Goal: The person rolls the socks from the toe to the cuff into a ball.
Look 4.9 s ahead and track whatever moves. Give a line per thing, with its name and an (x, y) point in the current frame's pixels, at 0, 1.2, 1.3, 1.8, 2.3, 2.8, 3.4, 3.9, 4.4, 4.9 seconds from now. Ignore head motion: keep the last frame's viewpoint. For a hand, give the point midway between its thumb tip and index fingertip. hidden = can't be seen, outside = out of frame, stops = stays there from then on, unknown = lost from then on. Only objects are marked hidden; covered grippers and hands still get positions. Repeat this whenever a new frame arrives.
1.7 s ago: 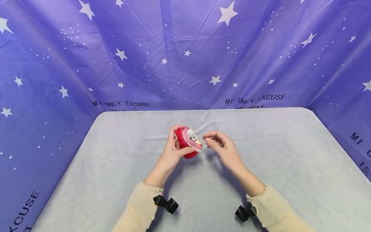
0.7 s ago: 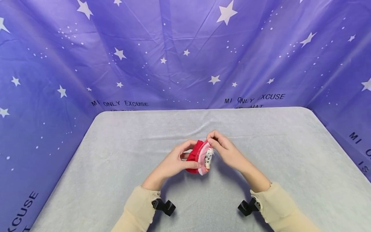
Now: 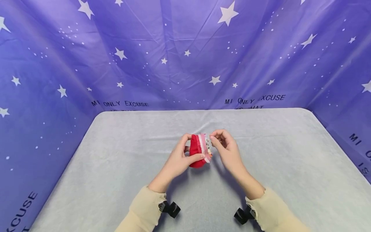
red, pink and white sock bundle: (201, 151) (201, 144) (203, 142) (199, 141) (194, 139) (196, 137) (197, 138) (193, 134) (198, 132) (198, 138)
left hand: (204, 148) (199, 138) (202, 139) (199, 138) (193, 136) (196, 137) (197, 139) (192, 133) (197, 134) (199, 139)
right hand: (211, 139) (205, 142) (207, 140) (211, 141) (205, 150) (210, 141) (210, 143) (203, 151) (209, 146) (209, 141)

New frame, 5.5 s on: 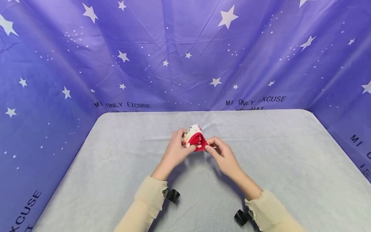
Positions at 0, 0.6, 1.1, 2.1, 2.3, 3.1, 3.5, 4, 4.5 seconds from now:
red, pink and white sock bundle: (195, 138) (197, 141) (201, 142) (203, 142) (203, 141) (205, 142) (202, 147) (207, 144) (204, 146)
left hand: (196, 140) (201, 142) (200, 140) (198, 146) (196, 142) (200, 144) (194, 141) (201, 150) (196, 148)
right hand: (208, 147) (207, 141) (208, 140) (209, 141) (212, 140) (209, 141) (207, 147) stops

